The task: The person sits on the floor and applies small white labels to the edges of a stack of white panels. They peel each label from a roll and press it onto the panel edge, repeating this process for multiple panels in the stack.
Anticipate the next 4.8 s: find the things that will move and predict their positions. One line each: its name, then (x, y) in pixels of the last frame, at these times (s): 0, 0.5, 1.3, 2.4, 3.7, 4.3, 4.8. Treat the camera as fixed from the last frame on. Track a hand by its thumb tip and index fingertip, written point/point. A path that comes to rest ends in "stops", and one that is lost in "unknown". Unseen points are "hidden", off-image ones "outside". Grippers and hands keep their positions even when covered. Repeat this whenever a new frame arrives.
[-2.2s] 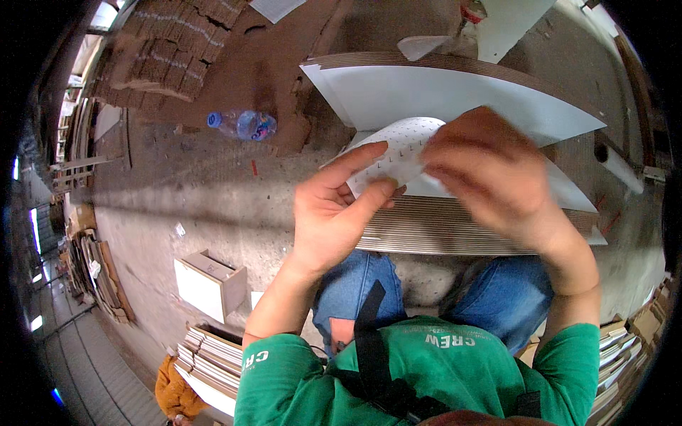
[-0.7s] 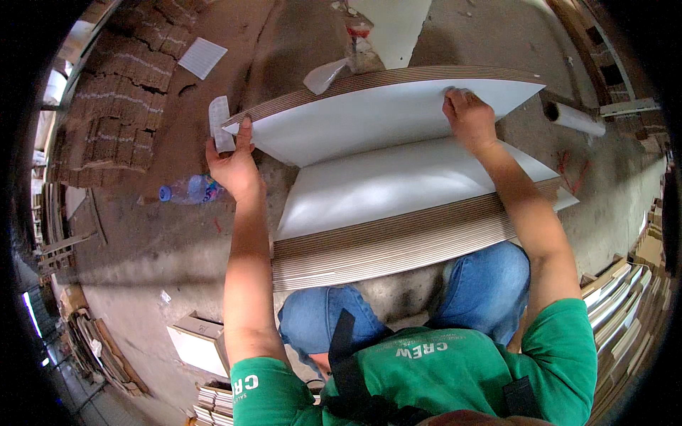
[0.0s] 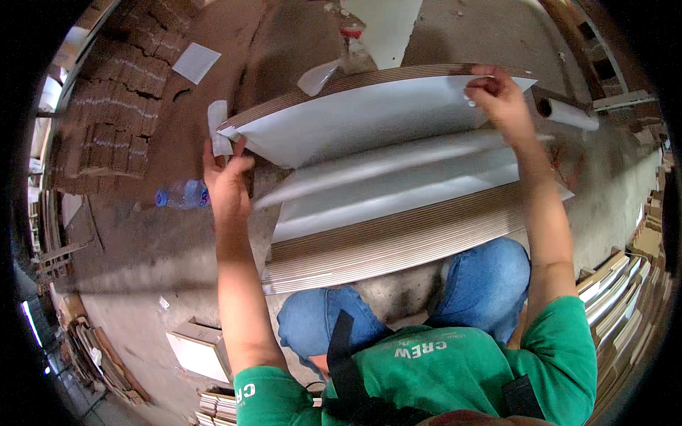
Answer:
white label sheet: (218, 126) (219, 125) (216, 129) (205, 136) (268, 213) (206, 139) (192, 139)
white panel: (389, 162) (395, 177) (395, 177) (395, 177) hidden hidden hidden
white panel: hidden hidden hidden hidden (342, 119) (356, 117) (378, 142)
left hand: (243, 146)/(222, 134) (238, 137)/(216, 131) (237, 141)/(211, 136) (234, 151)/(207, 142) (277, 236)/(262, 214) (228, 128)/(208, 135) (224, 150)/(194, 140)
right hand: (469, 89)/(471, 75) (485, 84)/(495, 84) (501, 84)/(512, 82) (476, 93)/(482, 86) (309, 222)/(287, 216) (449, 91)/(449, 88) (480, 85)/(482, 76)

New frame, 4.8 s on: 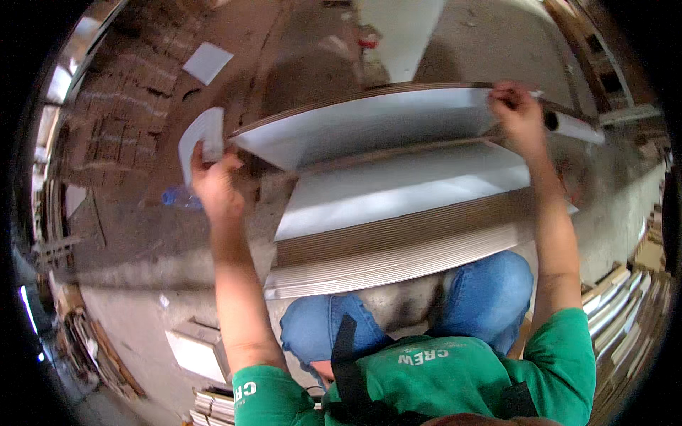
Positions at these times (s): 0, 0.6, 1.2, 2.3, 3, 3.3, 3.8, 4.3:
white label sheet: (202, 138) (193, 136) (185, 148) (263, 173) (260, 178) (267, 177) (264, 178) (265, 186)
white panel: (389, 152) (395, 184) hidden hidden hidden hidden hidden hidden
left hand: (235, 152)/(205, 140) (232, 142)/(207, 137) (232, 137)/(216, 135) (291, 229)/(265, 202) (296, 234)/(288, 219) (294, 238)/(285, 223) (290, 237)/(278, 222) (280, 245)/(268, 231)
right hand: (491, 100)/(493, 90) (502, 94)/(509, 95) (460, 127)/(455, 118) (330, 195)/(320, 179) (340, 214)/(324, 200) (338, 216)/(321, 203) (331, 216)/(320, 206) (352, 199)/(342, 182)

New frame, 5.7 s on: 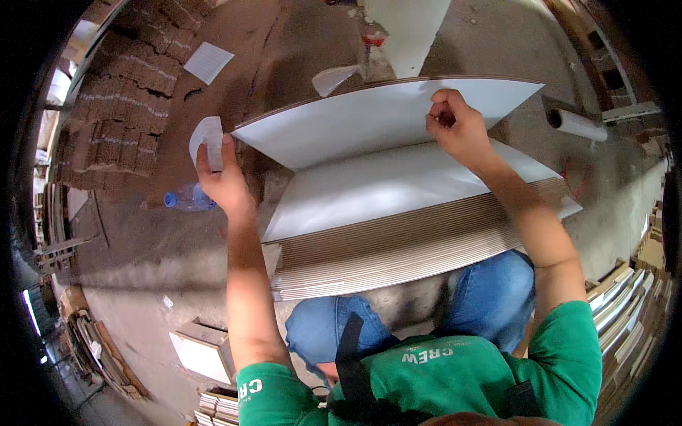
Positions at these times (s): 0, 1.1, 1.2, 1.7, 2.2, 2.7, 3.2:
white label sheet: (207, 143) (235, 133) (235, 133) (232, 130) (256, 210) (272, 214) (272, 207)
white panel: (378, 119) (386, 118) (385, 118) (371, 163) (427, 182) stops
left hand: (229, 142)/(208, 145) (238, 130)/(224, 128) (237, 129)/(223, 128) (252, 169)/(227, 133) (263, 240)/(249, 229) (291, 244)/(281, 231) (265, 240)/(253, 225)
right hand: (431, 117)/(432, 101) (466, 91)/(471, 80) (465, 92)/(471, 81) (460, 119)/(460, 110) (316, 201)/(299, 190) (323, 206)/(315, 198) (420, 125)/(419, 118)

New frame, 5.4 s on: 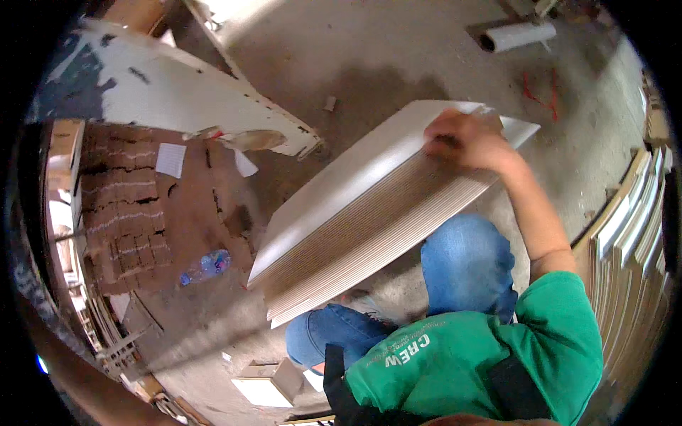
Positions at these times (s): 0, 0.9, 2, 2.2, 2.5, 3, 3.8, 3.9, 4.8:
stack of white panels: (378, 213) (374, 201) (291, 174) (278, 177) (280, 180) (279, 180) (288, 184) (290, 184) (304, 197)
white panel: (346, 181) (321, 182) hidden hidden hidden hidden hidden hidden hidden
left hand: (164, 279)/(118, 245) (311, 285)/(280, 250) (225, 256)/(228, 247) (223, 250)/(230, 246) (228, 245)/(232, 244) (225, 252)/(226, 247) stops
right hand: (452, 145)/(453, 132) (497, 119)/(494, 107) (449, 52)/(441, 40) (424, 77)/(415, 63) (388, 105)/(378, 94) (393, 115)/(381, 104) (396, 129)/(392, 124) (396, 129)/(391, 124) (393, 139)/(387, 127)

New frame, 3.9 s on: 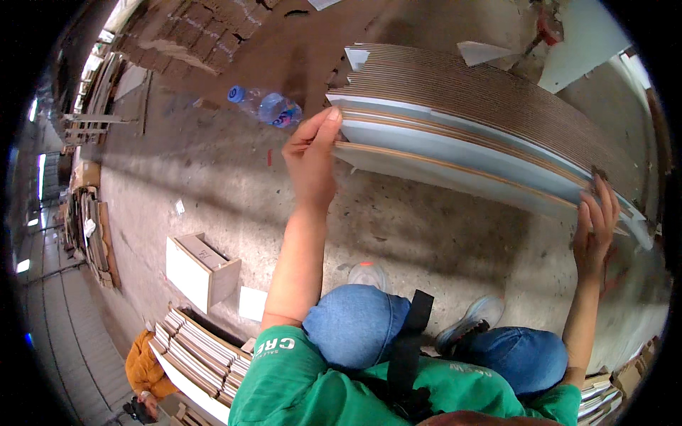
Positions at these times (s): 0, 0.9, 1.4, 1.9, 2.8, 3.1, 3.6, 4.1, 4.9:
stack of white panels: (480, 133) (484, 162) (470, 183) (476, 177) (477, 180) (475, 178) stops
left hand: (333, 116)/(336, 110) (330, 121)/(334, 115) (315, 96)/(320, 106) (322, 101)/(323, 102) (327, 93)/(331, 101) (326, 96)/(330, 98) (323, 106)/(330, 100) (322, 106)/(328, 101) (338, 90)/(339, 90)
right hand: (587, 204)/(586, 196) (585, 211)/(591, 199) (559, 217)/(571, 202) (562, 213)/(577, 190) (557, 216)/(571, 199) stops

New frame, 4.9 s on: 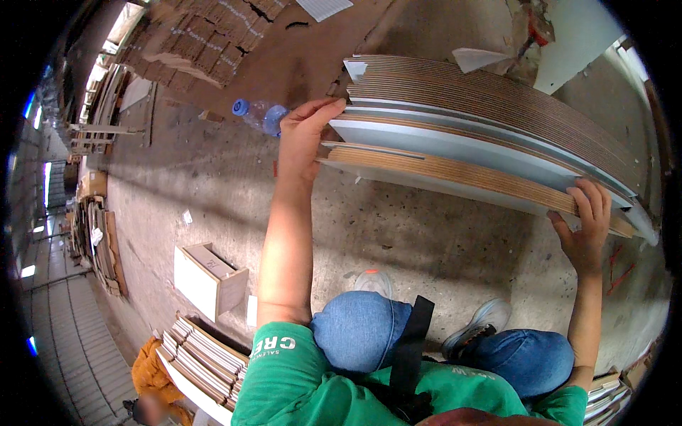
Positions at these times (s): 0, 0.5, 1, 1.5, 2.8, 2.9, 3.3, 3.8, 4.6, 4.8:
stack of white panels: (474, 178) (476, 176) (476, 178) (476, 171) (478, 170) (479, 170) (478, 169) (482, 170) (504, 180) (534, 197)
left hand: (339, 102)/(340, 102) (351, 93)/(348, 108) (349, 99)/(349, 108) (348, 93)/(348, 103) (345, 96)/(345, 93) (344, 100)/(347, 90) (353, 84)/(355, 86) (363, 89)/(361, 86) (299, 125)/(350, 116) (291, 134)/(331, 120)

